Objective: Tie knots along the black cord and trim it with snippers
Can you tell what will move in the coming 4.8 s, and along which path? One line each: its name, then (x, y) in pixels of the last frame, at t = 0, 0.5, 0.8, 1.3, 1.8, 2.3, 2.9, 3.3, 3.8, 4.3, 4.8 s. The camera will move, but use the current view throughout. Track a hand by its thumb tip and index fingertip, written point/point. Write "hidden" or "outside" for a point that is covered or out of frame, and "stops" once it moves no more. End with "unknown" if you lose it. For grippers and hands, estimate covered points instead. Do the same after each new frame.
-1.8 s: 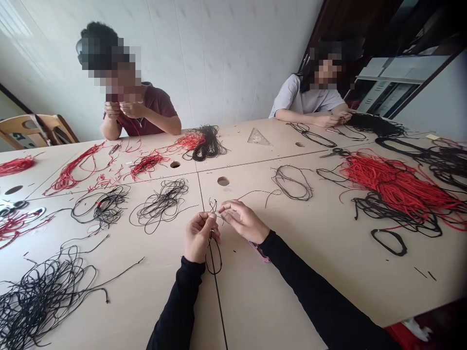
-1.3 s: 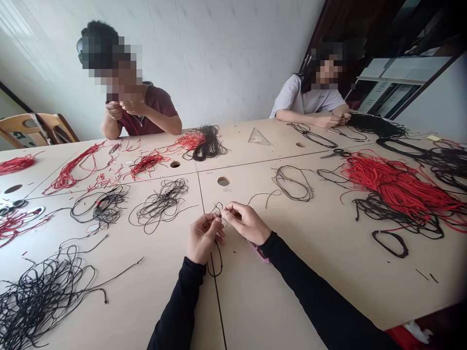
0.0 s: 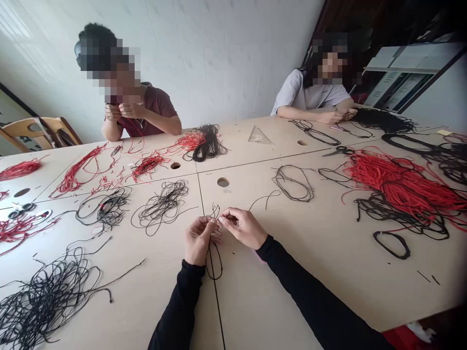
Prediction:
left hand: (216, 220)/(214, 223) (212, 218)/(210, 221) (213, 218)/(210, 221) (215, 218)/(214, 221) (219, 219)/(216, 221) (216, 218)/(210, 219) (219, 219)/(214, 216) (213, 217)/(210, 218) (196, 213)/(195, 217) (201, 213)/(199, 217) (202, 211)/(202, 215)
right hand: (220, 220)/(219, 223) (221, 220)/(219, 219) (221, 218)/(218, 220) (219, 217)/(219, 214) (220, 217)/(219, 220) (219, 217)/(218, 222) (219, 218)/(217, 221) (218, 220)/(211, 217) (227, 210)/(228, 218) (220, 218)/(217, 211) (223, 214)/(222, 218)

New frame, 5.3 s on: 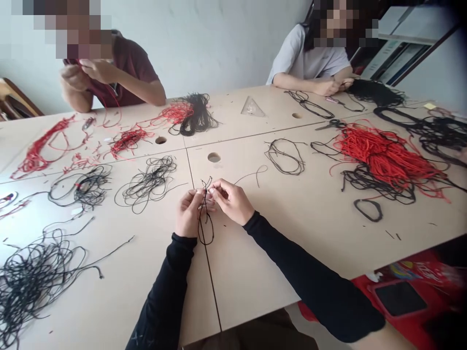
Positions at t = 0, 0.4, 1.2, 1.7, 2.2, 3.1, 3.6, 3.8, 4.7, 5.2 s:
black looped cord: (205, 211) (202, 214) (206, 217) (203, 215) (205, 210) (202, 216) (205, 216) (202, 216) (195, 211) (203, 214)
left hand: (204, 191)/(205, 193) (201, 192)/(199, 194) (212, 194)/(210, 198) (201, 191)/(200, 196) (187, 189)/(194, 195) (205, 192)/(204, 198) (214, 195)/(209, 202) (202, 192)/(203, 196) (189, 188)/(191, 196) (207, 193)/(206, 194)
right hand: (212, 190)/(210, 193) (210, 193)/(207, 196) (210, 189)/(210, 194) (210, 192)/(208, 196) (214, 187)/(212, 190) (209, 192)/(208, 197) (210, 190)/(209, 195) (207, 195)/(206, 198) (231, 173)/(231, 178) (215, 187)/(213, 191)

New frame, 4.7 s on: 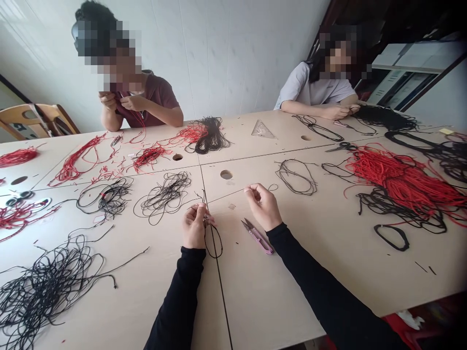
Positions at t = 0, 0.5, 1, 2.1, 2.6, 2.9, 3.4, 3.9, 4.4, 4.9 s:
black looped cord: (210, 225) (217, 228) (219, 232) (219, 231) (218, 232) (222, 240) (216, 230) stops
left hand: (206, 202)/(206, 210) (222, 208)/(221, 208) (227, 209)/(223, 215) (221, 207)/(220, 211) (221, 209)/(217, 214) (235, 222)/(228, 225) (215, 206)/(212, 211) (220, 209)/(216, 214) (216, 206)/(214, 210) (219, 207)/(218, 211)
right hand: (245, 190)/(245, 194) (230, 202)/(227, 206) (228, 205)/(223, 204) (225, 208)/(226, 211) (227, 207)/(226, 208) (233, 201)/(229, 200) (229, 199)/(226, 212) (225, 205)/(217, 203) (224, 207)/(221, 209) (225, 206)/(222, 207)

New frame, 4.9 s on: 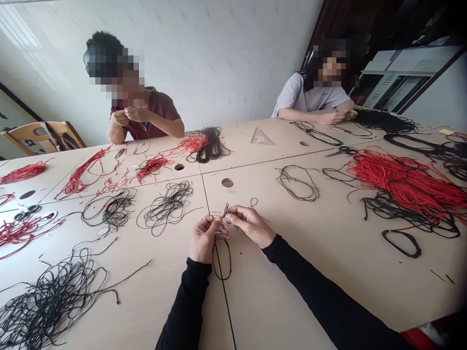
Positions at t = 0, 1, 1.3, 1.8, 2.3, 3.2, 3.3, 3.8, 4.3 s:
left hand: (222, 217)/(221, 220) (220, 216)/(219, 220) (218, 215)/(215, 218) (217, 215)/(215, 218) (218, 216)/(216, 219) (216, 215)/(214, 219) stops
right hand: (227, 215)/(224, 216) (226, 219)/(224, 217) (228, 213)/(222, 217) (227, 212)/(222, 221) (225, 217)/(225, 223) (226, 216)/(226, 225) (226, 215)/(227, 222) (222, 223)/(223, 226) (223, 223)/(225, 226)

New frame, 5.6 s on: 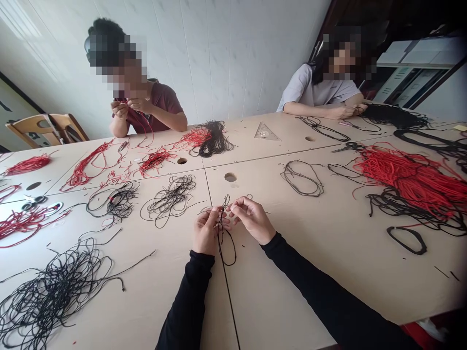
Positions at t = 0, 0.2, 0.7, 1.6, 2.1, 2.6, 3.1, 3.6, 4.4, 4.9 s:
left hand: (220, 208)/(222, 209) (222, 209)/(221, 211) (219, 207)/(218, 210) (218, 206)/(219, 211) (222, 208)/(221, 213) (223, 208)/(224, 212) (222, 208)/(221, 213) (221, 208)/(222, 212) (229, 211)/(225, 214) (223, 208)/(224, 213)

